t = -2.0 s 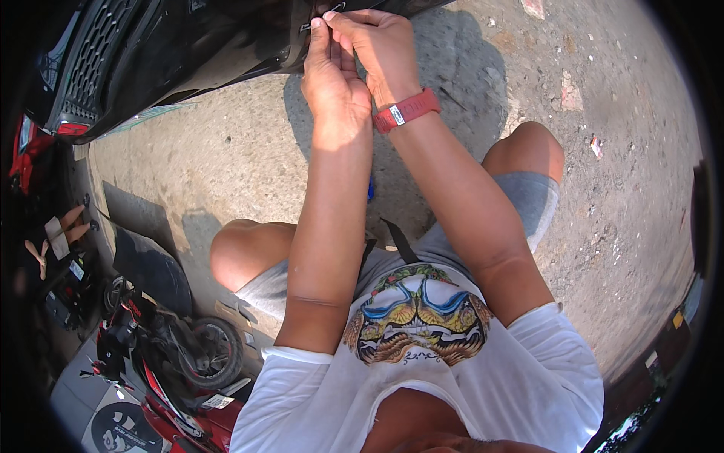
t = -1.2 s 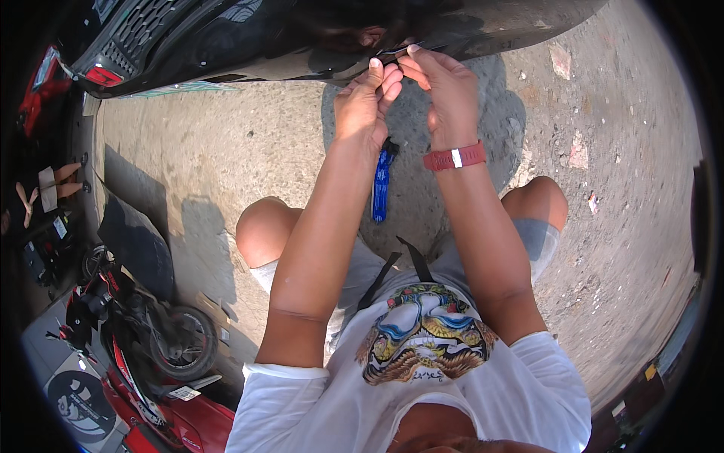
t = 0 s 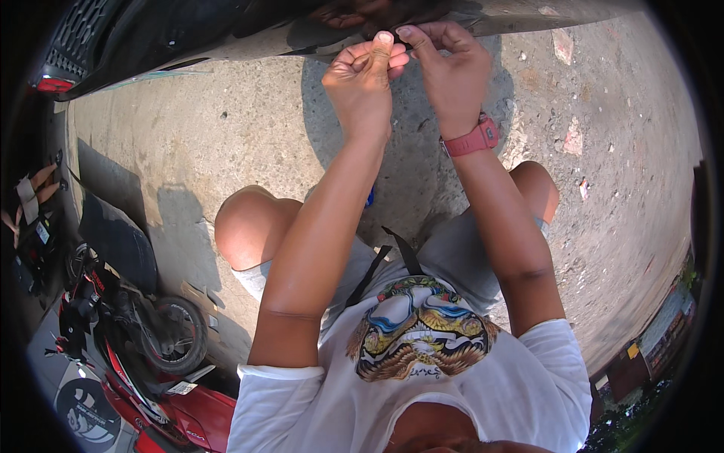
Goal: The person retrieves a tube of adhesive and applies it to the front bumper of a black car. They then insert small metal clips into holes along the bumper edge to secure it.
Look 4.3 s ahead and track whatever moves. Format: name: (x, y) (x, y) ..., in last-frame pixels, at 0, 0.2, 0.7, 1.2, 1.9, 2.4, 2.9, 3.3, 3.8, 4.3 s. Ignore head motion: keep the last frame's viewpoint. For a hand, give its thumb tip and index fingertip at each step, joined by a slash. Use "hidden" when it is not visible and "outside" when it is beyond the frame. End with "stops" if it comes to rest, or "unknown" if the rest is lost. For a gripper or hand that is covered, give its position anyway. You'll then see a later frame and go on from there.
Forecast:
left hand: (384, 33)/(385, 46) (377, 31)/(373, 46) (359, 33)/(351, 49) (332, 41)/(342, 56) (360, 37)/(362, 54) (358, 31)/(362, 56) (359, 29)/(352, 58) (358, 27)/(348, 61) (358, 28)/(351, 59) (351, 26)/(347, 54)
right hand: (406, 30)/(412, 29) (404, 33)/(410, 34) (393, 30)/(402, 36) (389, 33)/(413, 50) (400, 26)/(426, 52) (404, 23)/(430, 50) (405, 22)/(421, 50) (380, 38)/(397, 41) (378, 38)/(404, 40) (388, 34)/(405, 40)

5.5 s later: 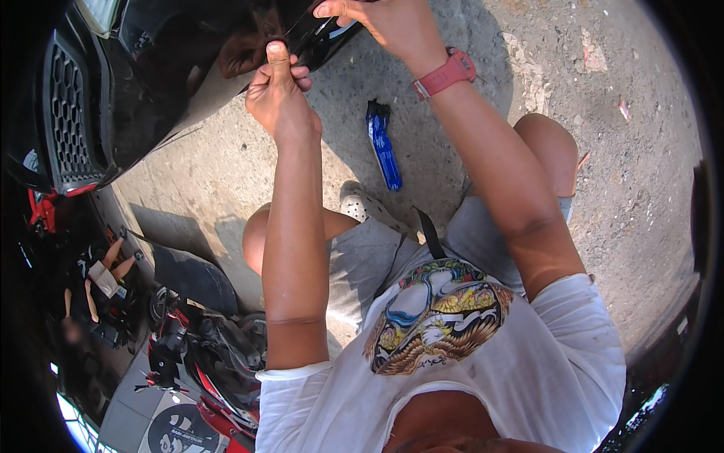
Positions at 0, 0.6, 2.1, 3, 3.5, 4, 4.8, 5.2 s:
blue adhesive tube: (382, 146) (382, 146) (382, 146) (382, 146) (384, 146) (388, 159) (180, 393) (129, 380)
left hand: (272, 43)/(288, 67) (272, 44)/(293, 66) (275, 45)/(305, 55) (269, 52)/(295, 55) (392, 155)/(362, 151) (405, 171)/(387, 167) (176, 399)/(187, 381) (134, 384)/(140, 385)
right hand: (322, 5)/(346, 11) (319, 1)/(340, 11) outside/(331, 19) (437, 99)/(446, 99) (460, 75)/(466, 79) (459, 114)/(463, 114) (587, 363)/(611, 341) (325, 329)/(359, 302)

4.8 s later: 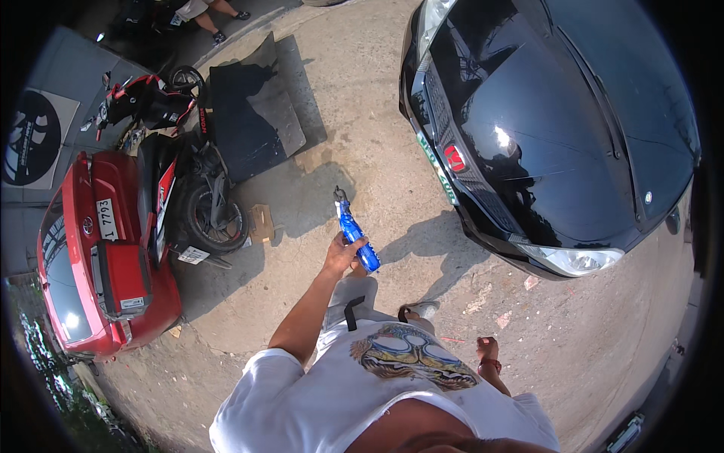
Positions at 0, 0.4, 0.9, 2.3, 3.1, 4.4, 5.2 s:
blue adhesive tube: (353, 233) (256, 128) (251, 44) outside outside outside outside
left hand: (365, 238)/(357, 234) (270, 145)/(252, 144) (261, 51)/(249, 56) outside outside outside outside
right hand: (477, 337)/(479, 340) (454, 290)/(461, 292) (394, 50)/(398, 52) outside outside outside outside

